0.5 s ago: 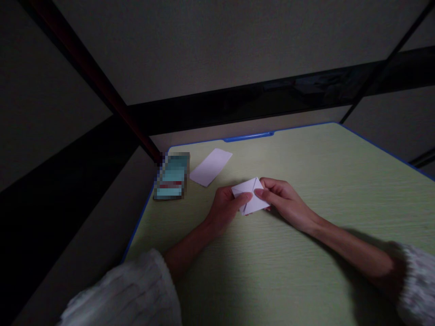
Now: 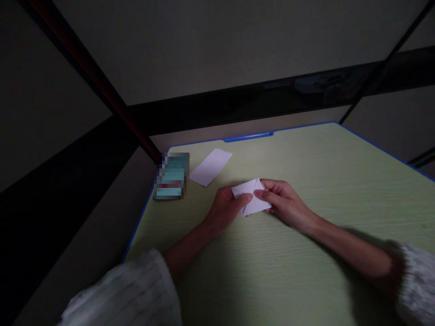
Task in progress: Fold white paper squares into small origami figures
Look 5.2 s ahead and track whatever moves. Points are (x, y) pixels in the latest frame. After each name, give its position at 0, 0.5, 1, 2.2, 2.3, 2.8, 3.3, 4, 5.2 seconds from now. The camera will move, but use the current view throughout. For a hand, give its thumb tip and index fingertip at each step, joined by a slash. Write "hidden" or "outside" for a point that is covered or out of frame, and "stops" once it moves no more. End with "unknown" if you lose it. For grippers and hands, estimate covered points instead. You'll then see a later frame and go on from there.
folded white paper origami: (251, 197) (253, 197) (252, 198) (246, 192) (246, 189) (247, 190) (250, 193) (246, 188) (239, 186)
left hand: (254, 195)/(250, 202) (251, 196)/(251, 203) (253, 198)/(255, 203) (248, 190)/(247, 191) (249, 188)/(250, 193) (253, 191)/(250, 200) (255, 194)/(251, 202) (249, 190)/(251, 199) (245, 186)/(244, 195)
right hand: (254, 193)/(256, 202) (253, 192)/(254, 201) (256, 198)/(257, 207) (252, 196)/(257, 183) (253, 194)/(260, 180) (255, 195)/(259, 178) (255, 193)/(256, 189) (255, 198)/(252, 195) (252, 195)/(257, 202)

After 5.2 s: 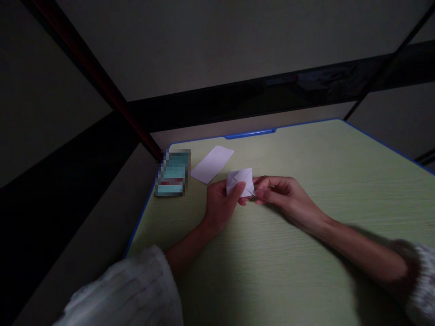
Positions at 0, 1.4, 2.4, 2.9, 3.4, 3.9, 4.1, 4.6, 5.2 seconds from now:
folded white paper origami: (241, 183) (243, 186) (253, 195) (254, 196) (252, 194) (253, 198) (254, 199) (255, 197) (258, 200)
left hand: (247, 183)/(246, 192) (252, 187)/(250, 195) (258, 193)/(256, 200) (260, 197)/(257, 202) (257, 194)/(256, 199) (257, 199)/(256, 205) (259, 199)/(258, 204) (255, 194)/(255, 204) (258, 199)/(255, 206)
right hand: (254, 192)/(260, 199) (252, 197)/(259, 191) (260, 196)/(271, 207) (257, 195)/(259, 210) (255, 193)/(256, 204) (258, 198)/(260, 209) (258, 198)/(258, 209) (258, 197)/(258, 207) (261, 200)/(263, 208)

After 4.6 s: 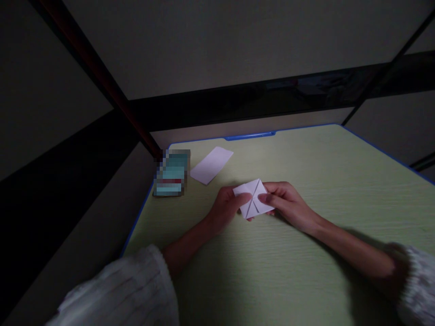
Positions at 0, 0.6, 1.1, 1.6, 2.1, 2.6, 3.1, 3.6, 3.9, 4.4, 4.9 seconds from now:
folded white paper origami: (254, 198) (256, 202) (257, 206) (259, 214) (258, 214) (260, 206) (256, 202) (255, 209) (256, 204) (249, 190) (255, 190)
left hand: (253, 195)/(253, 205) (256, 201)/(253, 208) (257, 207)/(249, 213) (258, 214)/(249, 218) (257, 213)/(251, 217) (253, 193)/(247, 205) (251, 189)/(245, 203) (257, 197)/(246, 209) (252, 188)/(244, 205) (241, 179)/(240, 193) (247, 183)/(239, 203)
right hand: (256, 198)/(256, 208) (259, 201)/(261, 209) (259, 208)/(263, 215) (272, 219)/(273, 223) (255, 202)/(272, 211) (260, 190)/(274, 208) (252, 206)/(255, 206) (253, 211)/(262, 212) (251, 207)/(255, 211) (254, 188)/(264, 198) (263, 181)/(279, 195)

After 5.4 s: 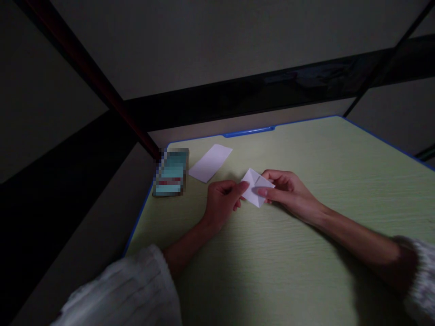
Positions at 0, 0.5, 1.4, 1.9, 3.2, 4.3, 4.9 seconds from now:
folded white paper origami: (256, 187) (261, 189) (262, 189) (260, 188) (252, 179) (250, 189) (248, 188)
left hand: (247, 181)/(243, 200) (250, 184)/(245, 204) (252, 185)/(245, 204) (249, 182)/(243, 201) (248, 182)/(241, 172) (250, 186)/(241, 175) (253, 187)/(253, 187)
right hand: (255, 192)/(260, 192) (256, 193)/(261, 201) (258, 193)/(257, 199) (258, 186)/(258, 194) (268, 177)/(265, 164) (256, 189)/(258, 178) (258, 188)/(259, 180)

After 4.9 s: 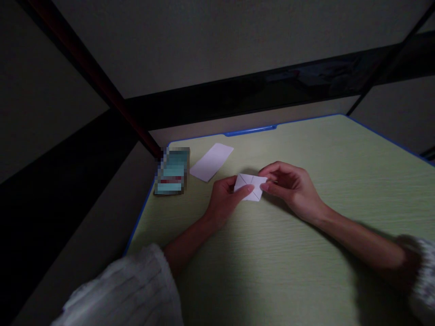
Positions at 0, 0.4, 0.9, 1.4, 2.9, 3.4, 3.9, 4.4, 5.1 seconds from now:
right hand: (260, 187)/(261, 179) (262, 185)/(261, 178) (267, 184)/(263, 180) (266, 188)/(260, 189) (256, 183)/(256, 184) (257, 183)/(257, 182) stops

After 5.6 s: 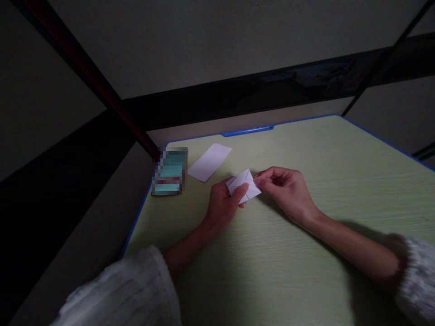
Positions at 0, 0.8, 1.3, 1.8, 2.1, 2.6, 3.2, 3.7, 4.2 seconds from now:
folded white paper origami: (243, 187) (244, 187) (248, 188) (250, 189) (246, 186) (249, 191) (254, 197) (249, 184) (257, 186)
left hand: (248, 184)/(250, 190) (251, 186)/(250, 195) (254, 189)/(252, 193) (254, 190)/(254, 193) (251, 186)/(251, 189) (253, 190)/(251, 192) (257, 199)/(255, 200) (250, 187)/(250, 184) (259, 197)/(259, 194)
right hand: (255, 182)/(257, 185) (250, 190)/(252, 203) (253, 190)/(260, 201) (253, 191)/(260, 202) (256, 186)/(267, 201) (256, 185)/(269, 202) (254, 193)/(264, 206) (252, 192)/(259, 192) (258, 179)/(268, 183)

